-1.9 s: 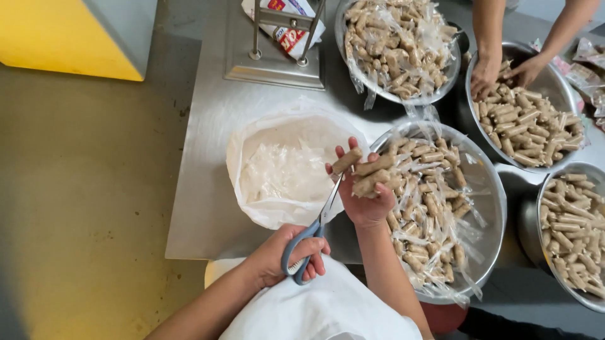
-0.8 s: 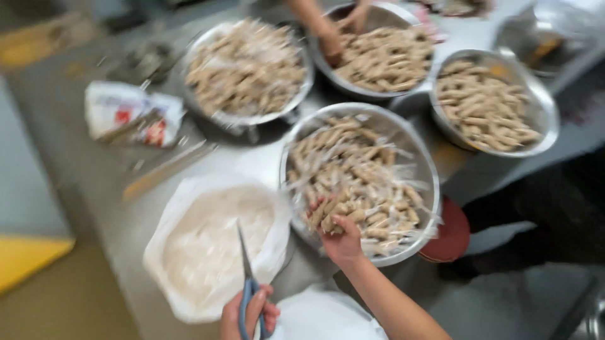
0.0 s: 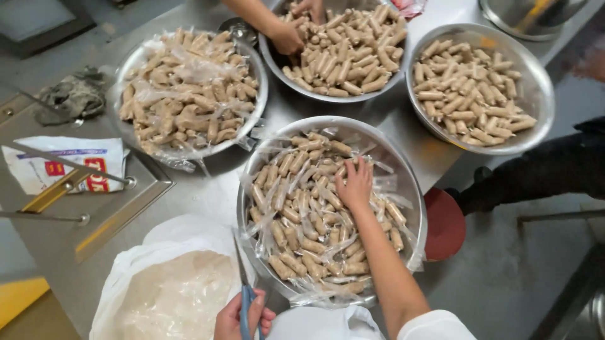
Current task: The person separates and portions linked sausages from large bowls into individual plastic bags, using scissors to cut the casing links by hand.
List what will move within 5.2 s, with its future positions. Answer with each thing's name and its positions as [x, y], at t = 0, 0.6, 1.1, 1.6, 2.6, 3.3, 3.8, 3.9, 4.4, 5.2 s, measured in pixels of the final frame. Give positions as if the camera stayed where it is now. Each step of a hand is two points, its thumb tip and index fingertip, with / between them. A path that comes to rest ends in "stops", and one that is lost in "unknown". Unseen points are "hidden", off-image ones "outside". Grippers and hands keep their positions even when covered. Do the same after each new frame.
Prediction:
blue-handled scissors: [246, 290] [266, 291] [244, 312] [233, 328] [248, 312] outside outside outside outside outside
bunch of sausages: hidden hidden [291, 167] [336, 157] [285, 182] [240, 258] [217, 289] [214, 290] [209, 285] [216, 288]
left hand: [261, 293]/[266, 294] [278, 304]/[278, 300] [259, 328]/[260, 327] outside/[252, 339] [263, 327]/[260, 330] outside outside outside outside outside
right hand: [338, 173]/[343, 161] [313, 158]/[309, 142] [301, 167]/[288, 158] [336, 161]/[331, 155] [284, 187]/[290, 185] [239, 280]/[229, 255] [221, 312]/[202, 284] [217, 315]/[199, 289] [216, 312]/[203, 280] [229, 296]/[209, 279]

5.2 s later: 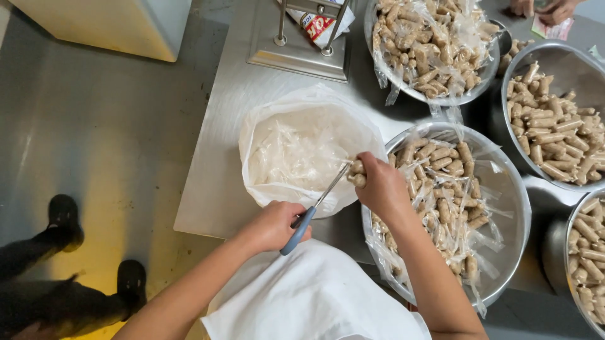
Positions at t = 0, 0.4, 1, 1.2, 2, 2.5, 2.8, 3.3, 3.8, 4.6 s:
blue-handled scissors: [313, 209] [312, 212] [304, 216] [304, 212] [342, 223] [335, 208] [330, 212] [334, 216] [332, 218] [328, 211]
bunch of sausages: [357, 173] [353, 182] [356, 183] [352, 187] [392, 137] [386, 144] [382, 143] [384, 141] [376, 147] [370, 151]
left hand: [308, 233]/[302, 231] [307, 240]/[305, 235] [302, 245]/[301, 239] [301, 239]/[301, 235] [348, 246]/[343, 254] [341, 224]/[341, 235] [338, 228]/[336, 238] [340, 238]/[339, 244] [333, 238]/[334, 247] [334, 230]/[335, 237]
right hand: [360, 186]/[359, 163] [357, 195]/[350, 171] [362, 198]/[352, 174] [362, 202]/[349, 180] [388, 132]/[389, 123] [380, 141]/[382, 131] [379, 138]/[381, 134] [379, 134]/[382, 139] [370, 144]/[376, 134] [370, 141]/[370, 137]

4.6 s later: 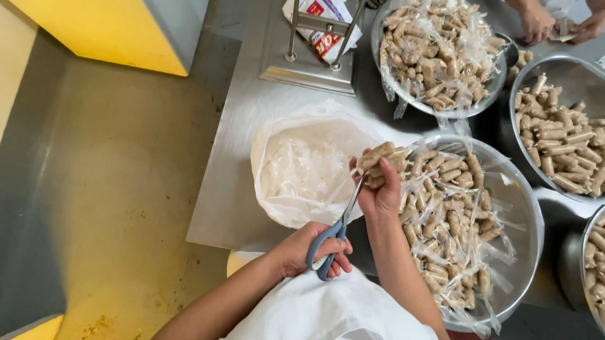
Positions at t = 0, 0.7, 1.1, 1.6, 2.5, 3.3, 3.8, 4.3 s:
blue-handled scissors: [341, 223] [343, 207] [330, 180] [362, 155] [344, 216] [325, 221] [299, 216] [328, 220]
bunch of sausages: [382, 163] [381, 152] [380, 158] [383, 172] [393, 170] [385, 176] [363, 177] [408, 187]
left hand: [347, 242]/[348, 248] [344, 229]/[345, 236] [342, 204]/[334, 188] [356, 172]/[355, 149] [350, 236]/[349, 246] [322, 242]/[322, 245] [304, 235]/[301, 239] [323, 239]/[325, 236]
right hand: [382, 154]/[382, 149] [395, 162]/[389, 129] [400, 167]/[386, 137] [386, 180]/[375, 179] [402, 185]/[399, 157] [366, 191]/[371, 170] [350, 193]/[353, 177] [423, 195]/[410, 176]

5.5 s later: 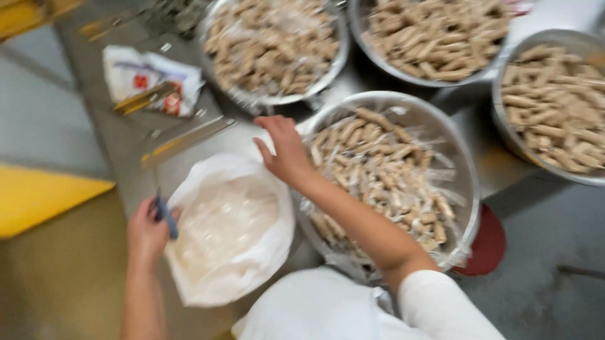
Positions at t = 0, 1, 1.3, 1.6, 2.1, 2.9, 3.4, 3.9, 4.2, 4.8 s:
blue-handled scissors: [159, 201] [131, 261] [165, 256] [184, 258] [200, 264] [236, 252] [242, 243] [247, 236] [258, 237] [268, 276]
bunch of sausages: hidden hidden hidden [387, 164] [440, 150] [452, 112] [473, 89] [467, 67] [398, 134] [401, 148]
left hand: [178, 210]/[159, 197] [167, 266]/[131, 254] [194, 266]/[166, 253] [209, 268]/[183, 253] [219, 278]/[197, 258] [240, 268]/[228, 244] [246, 259]/[234, 235] [244, 254]/[238, 227] [234, 257]/[246, 226] [282, 301]/[266, 271]
right hand: [254, 149]/[255, 131] [341, 133]/[344, 147] [336, 142]/[340, 133] [390, 177]/[385, 176] [424, 158]/[422, 151] [434, 123]/[439, 113] [454, 96]/[465, 92] [443, 74]/[467, 54] [399, 142]/[404, 127] [403, 151]/[395, 140]

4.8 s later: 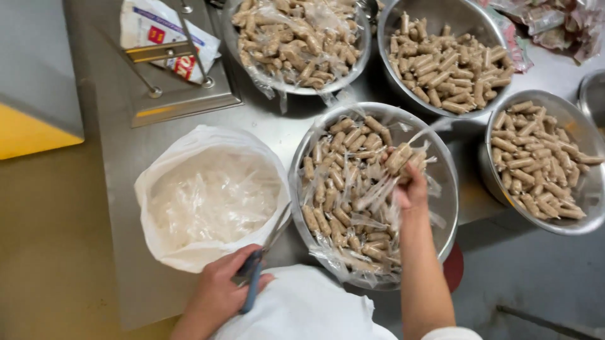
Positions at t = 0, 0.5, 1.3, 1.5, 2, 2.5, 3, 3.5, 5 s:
blue-handled scissors: [261, 253] [234, 263] [221, 264] [214, 265] [216, 273] [214, 270] [205, 286] [233, 264] [225, 262]
bunch of sausages: [403, 161] [282, 199] [251, 213] [255, 210] [252, 196] [247, 204] [235, 175] [266, 161] [259, 189]
left hand: [271, 280]/[260, 248] [235, 292]/[225, 280] [225, 292]/[219, 291] [224, 291]/[223, 292] [221, 297]/[223, 295] [221, 294]/[224, 295] [212, 314]/[225, 309] [244, 282]/[252, 288] [235, 285]/[246, 285]
right hand: [405, 164]/[398, 152] [273, 224]/[269, 189] [250, 242]/[248, 210] [259, 230]/[254, 206] [265, 205]/[260, 193] [261, 209]/[255, 203] [224, 176]/[239, 180] [254, 161]/[256, 150] [245, 187]/[254, 181]

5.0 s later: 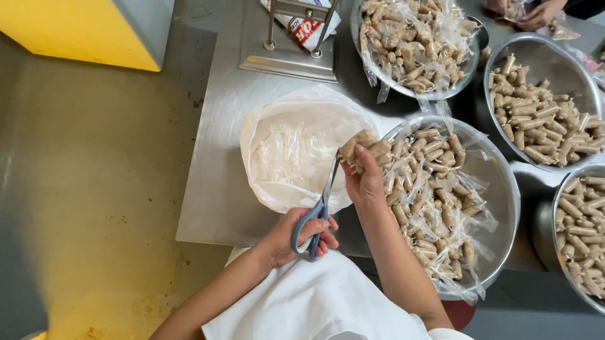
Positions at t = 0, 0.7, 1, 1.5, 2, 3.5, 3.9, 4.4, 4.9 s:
blue-handled scissors: [323, 201] [315, 200] [328, 199] [335, 196] [326, 194] [341, 204] [317, 202] [314, 199] [309, 205]
bunch of sausages: [365, 152] outside hidden hidden hidden hidden hidden hidden hidden
bunch of sausages: hidden hidden hidden [441, 180] [475, 177] [403, 150] [369, 160] [357, 163] [357, 162]
left hand: [329, 222]/[333, 228] [318, 216]/[319, 225] [334, 214]/[335, 222] [341, 212]/[343, 219] [336, 210]/[337, 215] [346, 224]/[329, 225] [316, 225]/[305, 225] [311, 225]/[302, 220] [305, 230]/[302, 230]
right hand: [354, 146]/[361, 144] outside [467, 209]/[462, 206] [442, 193]/[436, 178] [469, 184]/[478, 171] [392, 162]/[395, 141] [363, 180]/[361, 157] [357, 180]/[355, 160] [355, 183]/[354, 164]

